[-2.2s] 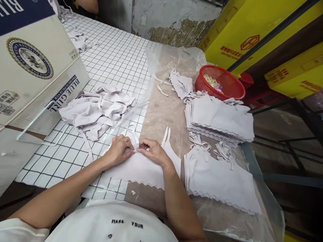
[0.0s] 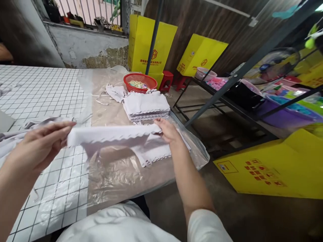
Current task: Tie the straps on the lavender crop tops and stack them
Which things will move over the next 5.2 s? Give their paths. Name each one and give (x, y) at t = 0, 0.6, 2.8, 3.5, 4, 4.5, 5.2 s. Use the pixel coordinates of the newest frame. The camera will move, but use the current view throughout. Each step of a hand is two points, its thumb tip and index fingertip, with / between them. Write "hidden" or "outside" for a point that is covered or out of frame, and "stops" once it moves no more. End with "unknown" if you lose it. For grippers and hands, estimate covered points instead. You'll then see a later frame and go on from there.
lavender scalloped crop top: (119, 138) (161, 135) hidden (161, 142) stops
lavender scalloped crop top: hidden hidden (30, 142) (33, 132) (57, 143) (95, 128) (79, 128)
left hand: (72, 129)/(72, 126) (150, 132)/(147, 134) (47, 132)/(45, 129) (37, 122)/(43, 115) (37, 127)/(44, 132) (72, 126)/(75, 129) (81, 107)/(81, 116)
right hand: (151, 120)/(154, 121) (178, 123)/(182, 125) unknown

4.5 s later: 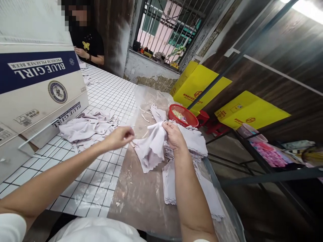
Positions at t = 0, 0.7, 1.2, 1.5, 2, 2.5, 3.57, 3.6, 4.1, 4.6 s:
lavender scalloped crop top: (150, 147) (144, 142) (158, 134) (158, 131) (135, 154) (127, 159) (150, 170) (150, 169) (143, 164) (148, 144)
left hand: (135, 136)/(133, 137) (158, 130)/(151, 135) (137, 160)/(137, 157) (121, 129)/(118, 131) (120, 138)/(114, 137) (112, 140)/(106, 139) (157, 168)/(150, 163) (157, 165)/(149, 162) (154, 154)/(146, 154) (192, 103)/(164, 106)
right hand: (161, 122)/(163, 126) (158, 125)/(158, 125) (178, 110)/(176, 118) (193, 123)/(192, 127) (165, 150)/(166, 152) (145, 157)/(147, 157) (160, 151)/(158, 157) (159, 152)/(157, 156) (148, 153)/(146, 153) (156, 171)/(155, 171)

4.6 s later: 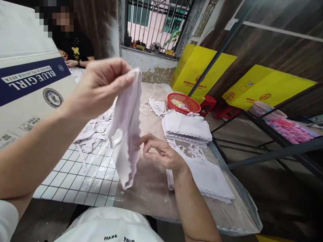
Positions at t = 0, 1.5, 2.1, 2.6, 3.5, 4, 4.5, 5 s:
lavender scalloped crop top: (126, 128) (154, 96) (124, 162) (130, 163) (131, 169) (131, 168) (129, 163) (127, 166)
left hand: (148, 75)/(132, 88) (115, 74)/(114, 80) (91, 166)/(94, 162) (100, 156)/(92, 163) (150, 165)/(153, 162) (157, 169)/(161, 159) stops

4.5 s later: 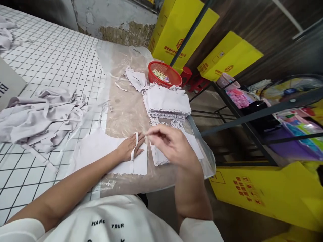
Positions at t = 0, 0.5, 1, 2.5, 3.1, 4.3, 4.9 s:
left hand: (143, 150)/(147, 139) (142, 150)/(145, 138) (142, 150)/(145, 140) (143, 150)/(146, 139) (143, 150)/(148, 141) (139, 150)/(135, 155) (135, 132)/(134, 138)
right hand: (147, 136)/(144, 137) (140, 134)/(140, 136) (138, 135)/(140, 139) (146, 169)/(144, 174) (147, 133)/(144, 135) (134, 127)/(133, 134) (134, 130)/(135, 132)

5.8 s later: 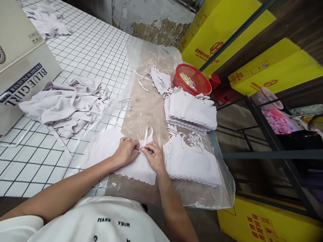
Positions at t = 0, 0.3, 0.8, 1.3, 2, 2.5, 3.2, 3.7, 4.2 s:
lavender scalloped crop top: (120, 157) (121, 157) (121, 156) (122, 156) (124, 157) stops
left hand: (137, 152)/(138, 151) (139, 150)/(139, 151) (138, 151)/(139, 153) (140, 147)/(141, 149) (141, 146)/(142, 148) (145, 149)/(139, 145) (145, 147)/(148, 140) (149, 142)/(146, 146) (144, 144)/(142, 148)
right hand: (141, 147)/(140, 150) (141, 147)/(141, 151) (141, 149)/(140, 150) (144, 147)/(143, 138) (145, 144)/(144, 143) (148, 142)/(148, 149) (153, 137)/(148, 137) (154, 136)/(147, 134) (147, 138)/(147, 140)

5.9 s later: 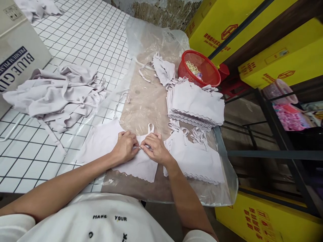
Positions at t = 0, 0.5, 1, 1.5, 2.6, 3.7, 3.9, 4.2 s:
lavender scalloped crop top: (119, 153) (119, 152) (120, 151) (120, 151) (126, 150) (122, 150) (123, 150) (119, 151)
left hand: (138, 148)/(136, 150) (136, 148)/(136, 150) (140, 147)/(138, 149) (141, 148)/(140, 148) (113, 141)/(117, 129) (119, 133)/(122, 122) stops
right hand: (141, 145)/(143, 149) (142, 146)/(144, 150) (140, 143)/(142, 146) (149, 142)/(149, 142) (162, 117)/(159, 114) (117, 105)/(116, 108) (123, 108)/(124, 111) (133, 149)/(131, 152)

